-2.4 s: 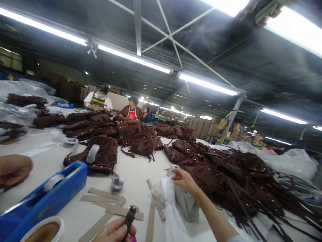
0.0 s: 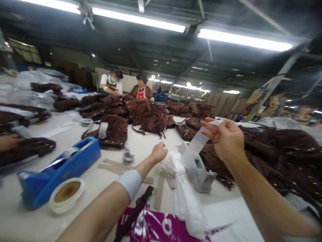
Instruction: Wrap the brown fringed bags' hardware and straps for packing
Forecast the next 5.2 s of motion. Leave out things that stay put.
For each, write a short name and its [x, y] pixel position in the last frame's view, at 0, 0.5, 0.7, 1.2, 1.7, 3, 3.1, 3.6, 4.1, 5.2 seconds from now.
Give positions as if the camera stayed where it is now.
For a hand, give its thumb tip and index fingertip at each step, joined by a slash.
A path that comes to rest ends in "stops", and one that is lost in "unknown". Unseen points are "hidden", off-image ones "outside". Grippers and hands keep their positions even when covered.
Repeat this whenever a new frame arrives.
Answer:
brown leather strap with metal clasp: [136, 211] [136, 211] [136, 211] hidden hidden [144, 206] [145, 208] [141, 212] [142, 223] [145, 233]
translucent plastic sleeve: [196, 145] outside outside outside outside outside outside outside outside outside
left hand: [168, 152]/[168, 148] [138, 195]/[144, 170] [118, 209]/[127, 181] unknown
right hand: [215, 120]/[217, 124] [125, 161]/[136, 161] [80, 173]/[103, 170] unknown

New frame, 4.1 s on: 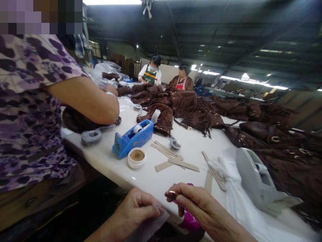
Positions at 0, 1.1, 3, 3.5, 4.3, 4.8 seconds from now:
brown leather strap with metal clasp: [176, 200] [179, 209] [161, 203] [157, 207] [149, 216] [152, 209]
translucent plastic sleeve: [153, 224] [156, 225] [136, 228] [132, 232] [125, 238] [125, 228]
left hand: [163, 212]/[163, 220] [168, 214]/[164, 224] [147, 208]/[155, 177] unknown
right hand: [174, 197]/[169, 205] [167, 206]/[168, 215] [162, 218]/[156, 192] unknown

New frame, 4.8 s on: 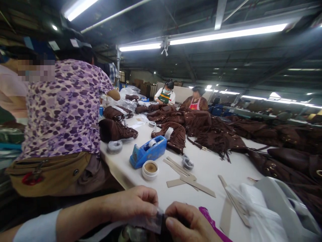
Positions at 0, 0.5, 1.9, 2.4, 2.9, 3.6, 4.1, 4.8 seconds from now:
brown leather strap with metal clasp: [163, 223] [163, 224] [161, 216] [156, 222] [150, 222] [151, 227] [151, 230] [153, 233]
translucent plastic sleeve: [141, 222] [145, 228] [129, 218] [138, 225] [127, 216] [130, 223] [129, 233] [136, 233]
left hand: [158, 217]/[157, 210] [162, 215]/[161, 211] [145, 218]/[152, 225] [155, 221]/[150, 229] [149, 220]/[145, 228] [150, 224]/[156, 227] [145, 226]/[156, 209] [144, 237]/[154, 219]
right hand: [164, 221]/[166, 228] [167, 227]/[159, 217] [164, 218]/[169, 229] [161, 222]/[162, 230] [157, 235]/[163, 240] [159, 237]/outside [161, 239]/outside outside

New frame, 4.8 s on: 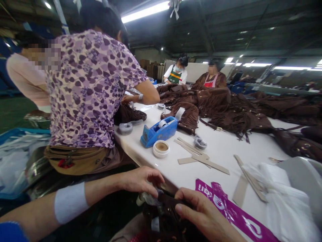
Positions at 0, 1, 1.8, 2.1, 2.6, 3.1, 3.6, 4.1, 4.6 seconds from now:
brown leather strap with metal clasp: [165, 199] [164, 209] [158, 203] [157, 201] [166, 192] [162, 205] [159, 199] [162, 216] [166, 213]
translucent plastic sleeve: [150, 198] [146, 210] [150, 202] [146, 200] [163, 191] [159, 205] [154, 198] [161, 215] [164, 208]
left hand: [157, 202]/[166, 189] [160, 205]/[158, 202] [159, 198]/[158, 196] [167, 196]/[164, 194] [156, 194]/[164, 190] [157, 199]/[167, 194] [154, 195]/[161, 190] [159, 221]/[159, 210] [171, 213]/[171, 210]
right hand: [174, 208]/[178, 212] [175, 208]/[180, 217] [164, 203]/[166, 207] [163, 195]/[169, 208] [174, 197]/[170, 207] [162, 214]/[163, 213] [168, 229]/[163, 210] [166, 231]/[160, 222] [169, 211]/[160, 209]

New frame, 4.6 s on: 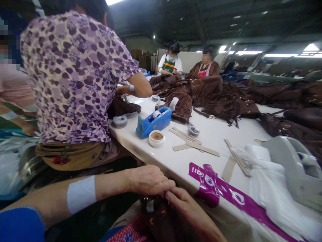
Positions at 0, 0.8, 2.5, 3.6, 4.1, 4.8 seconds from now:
brown leather strap with metal clasp: [162, 195] [164, 181] [170, 176] [167, 175] [160, 173] [155, 170]
translucent plastic sleeve: [160, 191] [164, 181] [170, 176] [167, 175] [160, 173] [155, 170]
left hand: [167, 194]/[167, 192] [149, 181]/[152, 182] [164, 183]/[170, 186] [166, 169]/[168, 181] [160, 166]/[163, 174] [158, 174]/[159, 172]
right hand: [165, 193]/[156, 192] [179, 196]/[174, 202] [175, 191]/[167, 183] [169, 179]/[166, 184] [161, 177]/[160, 185] [159, 178]/[155, 181]

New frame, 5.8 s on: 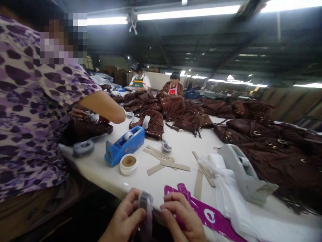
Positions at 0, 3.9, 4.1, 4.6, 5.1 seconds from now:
brown leather strap with metal clasp: [145, 212] hidden hidden [147, 195] [147, 212]
translucent plastic sleeve: [145, 212] hidden hidden [147, 195] [147, 214]
cardboard strip: [176, 165] [176, 165] [150, 155] [157, 156] [171, 178]

